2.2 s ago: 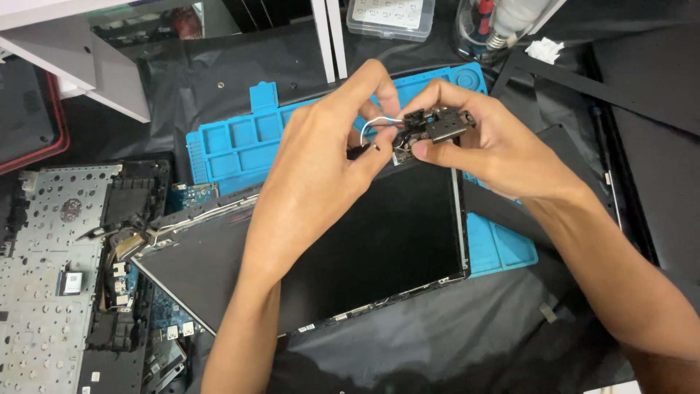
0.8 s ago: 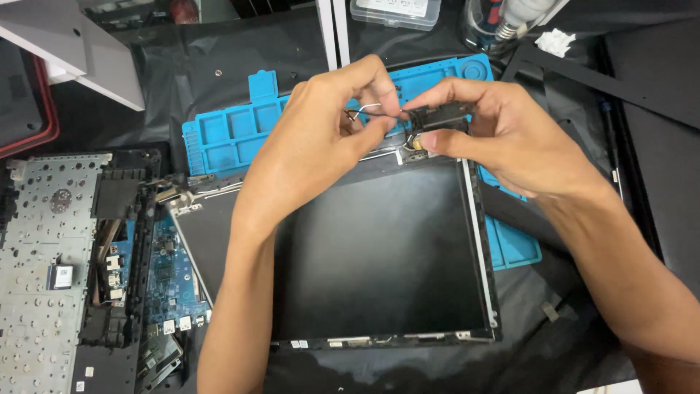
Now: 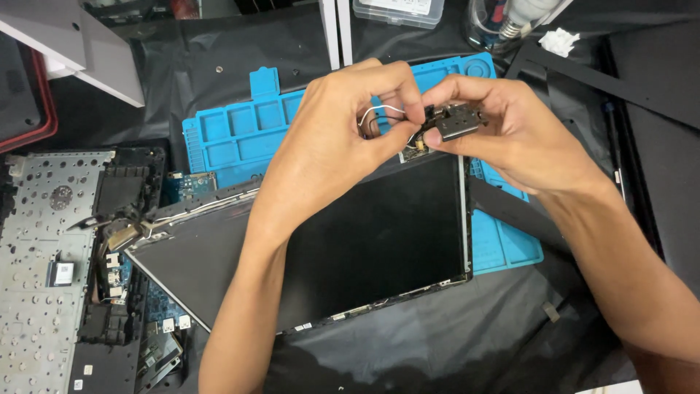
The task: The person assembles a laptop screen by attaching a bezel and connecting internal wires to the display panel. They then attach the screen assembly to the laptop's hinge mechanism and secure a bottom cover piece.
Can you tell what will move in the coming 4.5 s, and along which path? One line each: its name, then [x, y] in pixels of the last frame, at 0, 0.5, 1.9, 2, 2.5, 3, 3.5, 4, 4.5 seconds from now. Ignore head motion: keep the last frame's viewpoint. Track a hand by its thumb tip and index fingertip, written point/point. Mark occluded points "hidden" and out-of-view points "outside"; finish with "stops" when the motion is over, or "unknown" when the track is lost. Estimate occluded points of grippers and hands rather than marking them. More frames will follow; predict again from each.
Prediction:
laptop display panel with hinges and wires: [323, 241] [321, 241] [325, 242] [325, 242] [325, 238] [337, 245] [318, 242] [311, 249] [315, 249]
left hand: [412, 131]/[413, 114] [413, 134]/[412, 115] [413, 129]/[398, 110] [410, 127]/[396, 112] [396, 133]/[388, 117] [375, 127]/[364, 115] [375, 141]/[366, 126] [382, 149]/[375, 121] [413, 136]/[399, 111]
right hand: [433, 146]/[418, 122] [429, 148]/[422, 124] [427, 141]/[419, 113] [424, 141]/[418, 114] [424, 138]/[414, 106] [434, 143]/[417, 102] [438, 150]/[420, 109] [437, 154]/[422, 114] [433, 149]/[421, 115]

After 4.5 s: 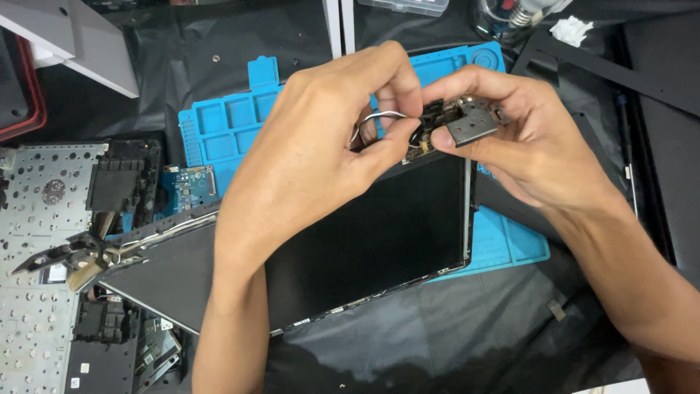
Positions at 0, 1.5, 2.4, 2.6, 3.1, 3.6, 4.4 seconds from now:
laptop display panel with hinges and wires: [312, 250] [324, 244] [324, 242] [324, 241] [321, 240] [318, 233] [399, 275]
left hand: [416, 128]/[402, 102] [427, 119]/[413, 99] [432, 126]/[414, 108] [424, 112]/[407, 97] [412, 109]/[394, 110] [399, 130]/[387, 113] [401, 144]/[392, 130]
right hand: [437, 142]/[425, 105] [431, 134]/[418, 104] [434, 135]/[425, 102] [430, 126]/[425, 100] [425, 122]/[416, 96] [414, 125]/[403, 103] [417, 137]/[398, 114]

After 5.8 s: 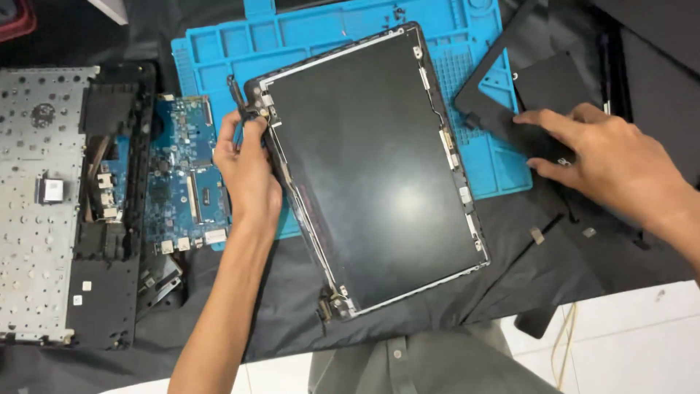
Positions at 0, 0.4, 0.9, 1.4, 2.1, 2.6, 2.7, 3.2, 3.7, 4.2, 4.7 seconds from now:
laptop display panel with hinges and wires: [366, 173] [371, 176] [381, 182] [380, 178] [382, 176] [376, 174] [377, 174] [376, 172] [370, 171] [378, 167] [363, 144]
black Acer screen bezel: [569, 137] [489, 150] [342, 202] [349, 206] [329, 202] [330, 203] [329, 202] [327, 199] [324, 201] [326, 196] [313, 169]
left hand: [261, 120]/[259, 113] [265, 124]/[257, 117] [272, 124]/[266, 121] [273, 125]/[265, 123] [274, 135]/[275, 114] [251, 114]/[271, 118] [255, 115]/[274, 122] [259, 118]/[272, 120] [255, 118]/[276, 121] [256, 110]/[270, 118] [217, 103]/[238, 116]
right hand: [532, 168]/[523, 121] [444, 174]/[438, 101] [292, 193]/[282, 134] [295, 194]/[282, 132] [283, 194]/[271, 138] [286, 193]/[276, 138] [287, 193]/[277, 139] [297, 196]/[280, 143] [316, 199]/[300, 169] [399, 310]/[385, 284] [427, 256]/[405, 239]

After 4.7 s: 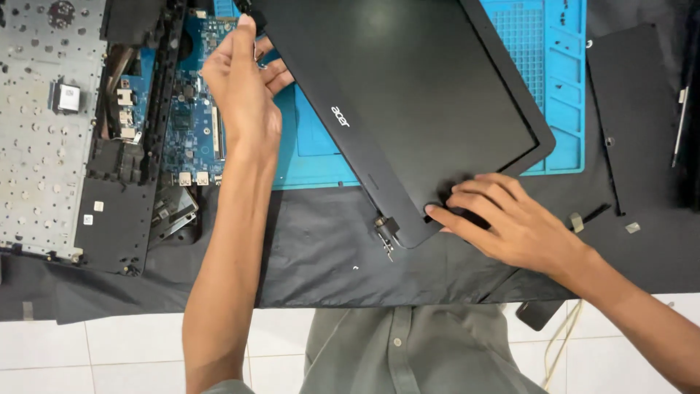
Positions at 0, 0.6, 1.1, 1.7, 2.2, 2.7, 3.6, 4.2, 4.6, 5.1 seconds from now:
laptop display panel with hinges and wires: [405, 93] [408, 94] [400, 94] [382, 94] [387, 91] [389, 92] [394, 97] [398, 98] stops
black Acer screen bezel: [340, 116] [340, 117] [340, 122] [330, 127] [331, 124] [332, 125] [336, 125] [341, 132] stops
left hand: [243, 17]/[265, 39] [247, 30]/[269, 47] [247, 33]/[269, 47] [243, 35]/[263, 47] [244, 33]/[264, 48] [246, 33]/[267, 48] [247, 32]/[264, 53] [253, 39]/[245, 10] [253, 39]/[251, 13] [255, 41]/[254, 13]
right hand: [449, 228]/[431, 207] [454, 234]/[442, 219] [402, 254]/[410, 202] [372, 233]/[358, 222] [357, 242]/[361, 213] [370, 221]/[371, 221] [398, 260]/[397, 214] [415, 257]/[411, 222] [415, 260]/[407, 221] [413, 260]/[401, 221]

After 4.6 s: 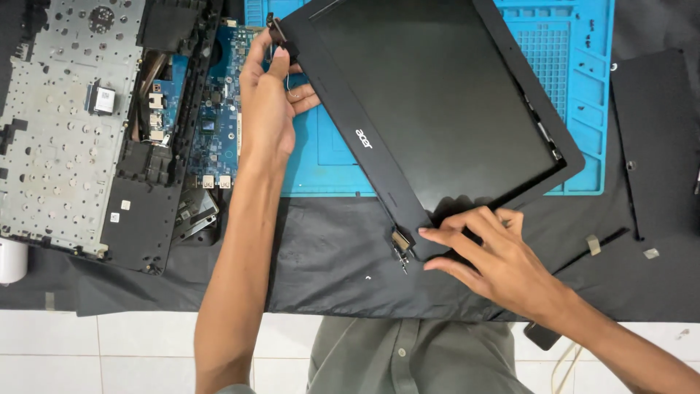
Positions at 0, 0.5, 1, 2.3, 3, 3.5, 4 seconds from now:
laptop display panel with hinges and wires: [421, 109] [426, 110] [429, 113] [494, 89] [470, 84] [486, 77] [501, 78]
black Acer screen bezel: [363, 138] [365, 143] [365, 140] [447, 127] [427, 128] [453, 105] [470, 101]
left hand: [284, 48]/[283, 24] [285, 51]/[286, 23] [282, 46]/[267, 12] [229, 54]/outside [259, 63]/outside [600, 205]/[655, 165] [637, 205]/[684, 169]
right hand: [431, 272]/[426, 233] [428, 272]/[419, 233] [419, 270]/[427, 239] [587, 213]/[650, 197] [619, 223]/[645, 211] [648, 215]/[661, 186] [685, 214]/[679, 192]

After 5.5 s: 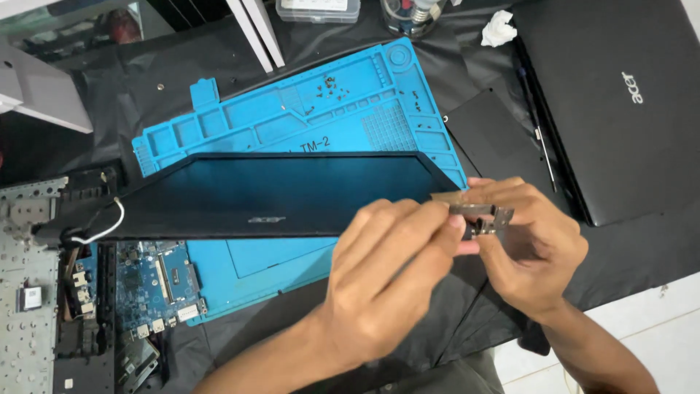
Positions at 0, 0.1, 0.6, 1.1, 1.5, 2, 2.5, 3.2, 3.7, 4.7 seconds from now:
laptop display panel with hinges and wires: [287, 192] [287, 193] [288, 202] [294, 195] [291, 195] [271, 205] [288, 202] [269, 210] stops
black Acer screen bezel: [267, 220] [268, 220] [279, 238] [307, 225] [314, 223] [303, 230] [325, 215] [306, 223] [306, 231] [310, 225]
left hand: [451, 249]/[450, 223] [454, 244]/[435, 214] [369, 242]/[367, 229] [291, 237]/[274, 220] [307, 235]/[291, 215] [247, 279]/[230, 244] [262, 328]/[247, 337] [218, 300]/[212, 278] [215, 304]/[205, 278] [201, 288]/[177, 281]
right hand: [473, 218]/[483, 216] [469, 220]/[484, 212] [468, 232]/[497, 221] [491, 193]/[510, 192] [347, 246]/[343, 235] [339, 221]/[318, 228] [319, 239]/[279, 243] [290, 246]/[264, 245] [255, 273]/[216, 274] [232, 272]/[210, 282]

